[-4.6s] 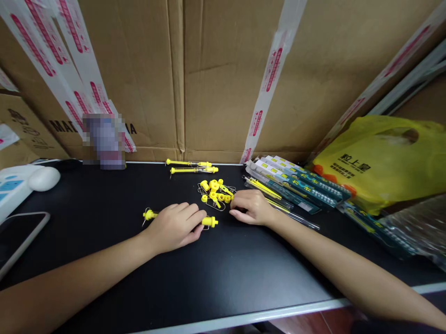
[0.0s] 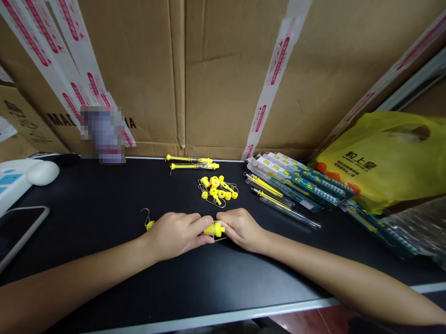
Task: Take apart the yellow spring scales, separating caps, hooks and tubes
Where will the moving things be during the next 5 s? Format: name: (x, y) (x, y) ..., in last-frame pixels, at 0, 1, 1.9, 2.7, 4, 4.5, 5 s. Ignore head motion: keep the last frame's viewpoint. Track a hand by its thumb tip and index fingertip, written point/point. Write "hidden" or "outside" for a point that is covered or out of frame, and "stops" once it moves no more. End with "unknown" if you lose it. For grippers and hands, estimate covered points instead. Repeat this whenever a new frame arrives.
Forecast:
left hand: (213, 239)/(207, 225) (212, 235)/(201, 228) (212, 235)/(202, 226) (210, 238)/(202, 227) (207, 231)/(201, 221) (210, 231)/(202, 220) (207, 234)/(202, 224)
right hand: (216, 224)/(228, 232) (214, 223)/(225, 232) (213, 221)/(227, 233) (215, 226)/(220, 231) (213, 218)/(213, 226) stops

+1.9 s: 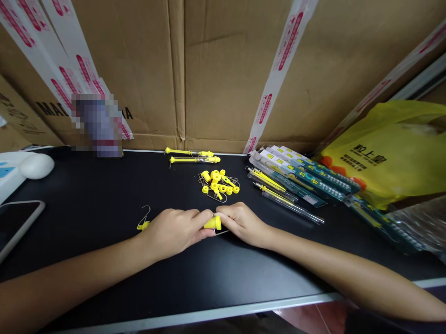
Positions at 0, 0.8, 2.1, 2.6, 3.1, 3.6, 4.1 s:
yellow spring scale with clear tube: (178, 225) (177, 223) (175, 220) (178, 218) (176, 221) (176, 219) (170, 209)
yellow plastic end cap: (213, 223) (213, 226) (212, 220) (213, 218) (212, 222) (213, 222) (204, 204)
metal wire loop handle: (222, 233) (221, 236) (219, 229) (221, 228) (221, 230) (221, 228) (219, 213)
left hand: (213, 231)/(203, 222) (211, 234)/(203, 222) (208, 227)/(202, 216) (211, 226)/(203, 215) (208, 230)/(202, 219) (209, 229)/(202, 218) (204, 211)/(196, 201)
right hand: (214, 216)/(229, 228) (216, 221)/(221, 226) (214, 213)/(213, 221) (215, 212)/(214, 220) (215, 217)/(214, 222) (215, 214)/(212, 220) (221, 205)/(218, 210)

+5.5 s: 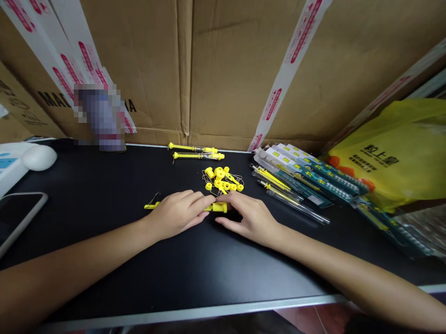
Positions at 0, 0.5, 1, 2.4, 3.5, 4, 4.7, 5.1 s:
yellow plastic end cap: (220, 207) (222, 206) (224, 203) (228, 202) (218, 215) stops
left hand: (205, 210)/(212, 201) (207, 211)/(219, 199) (205, 210)/(217, 198) (206, 217)/(216, 211) (215, 258)/(207, 245) (215, 255)/(208, 244) (215, 259)/(206, 248) (216, 259)/(204, 249)
right hand: (219, 220)/(217, 204) (221, 215)/(221, 203) (223, 213)/(223, 201) (230, 202)/(224, 202) (220, 219)/(214, 212) (226, 215)/(218, 208) (224, 210)/(218, 211) (222, 212)/(215, 212)

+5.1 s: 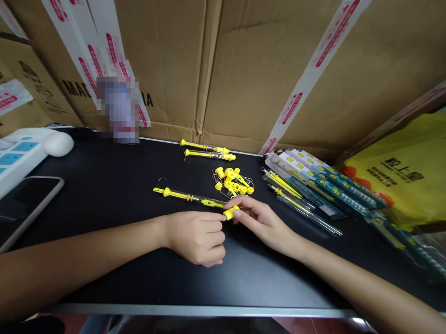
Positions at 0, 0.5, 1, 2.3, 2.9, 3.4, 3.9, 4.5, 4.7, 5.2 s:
left hand: (225, 258)/(213, 247) (225, 259)/(212, 247) (226, 251)/(211, 243) (224, 258)/(213, 247) (224, 255)/(215, 246) (228, 258)/(217, 243) (229, 259)/(218, 244) (228, 255)/(216, 243) (228, 255)/(217, 245) (230, 255)/(221, 243)

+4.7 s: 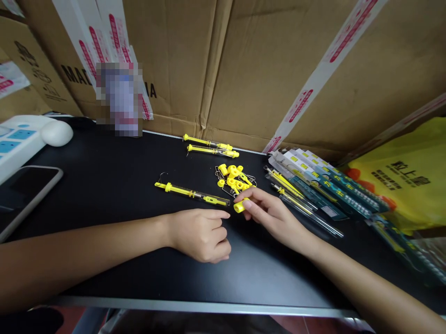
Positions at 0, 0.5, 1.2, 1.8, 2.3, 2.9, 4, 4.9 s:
yellow plastic end cap: (241, 206) (236, 211) (232, 212) (235, 210) (232, 213) (235, 209) (260, 184) (252, 199)
left hand: (230, 253)/(219, 243) (232, 253)/(223, 241) (235, 253)/(224, 239) (234, 252)/(222, 242) (231, 259)/(221, 245) (231, 236)/(218, 232) (223, 209)/(221, 207) (225, 208)/(223, 207)
right hand: (243, 204)/(235, 206) (238, 207)/(232, 209) (233, 210)/(229, 212) (235, 208)/(231, 209) (233, 212)/(228, 211) (236, 205)/(232, 208) (258, 189)/(260, 180) (251, 207)/(248, 196)

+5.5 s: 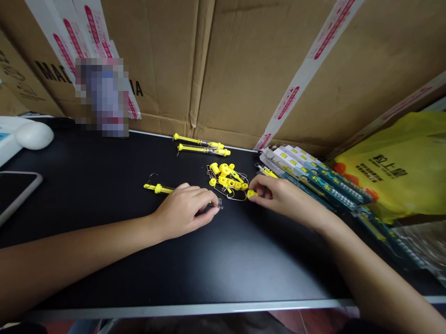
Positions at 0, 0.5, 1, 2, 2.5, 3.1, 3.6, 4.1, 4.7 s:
yellow spring scale with clear tube: (183, 195) (184, 195) (184, 195) (183, 195) (189, 199) (205, 194) (207, 195) (210, 193) (228, 185)
left hand: (216, 209)/(214, 208) (216, 210)/(214, 208) (218, 210)/(215, 209) (206, 206)/(213, 200) (211, 207)/(213, 200) (208, 198)/(212, 191) (212, 201)/(215, 188) (210, 198)/(213, 191) (205, 199)/(209, 187)
right hand: (253, 197)/(251, 193) (260, 194)/(261, 192) (236, 209)/(240, 199) (250, 190)/(247, 184) (223, 213)/(221, 201) (236, 196)/(234, 189) (241, 193)/(239, 188) (247, 187)/(242, 182) (253, 179)/(246, 174)

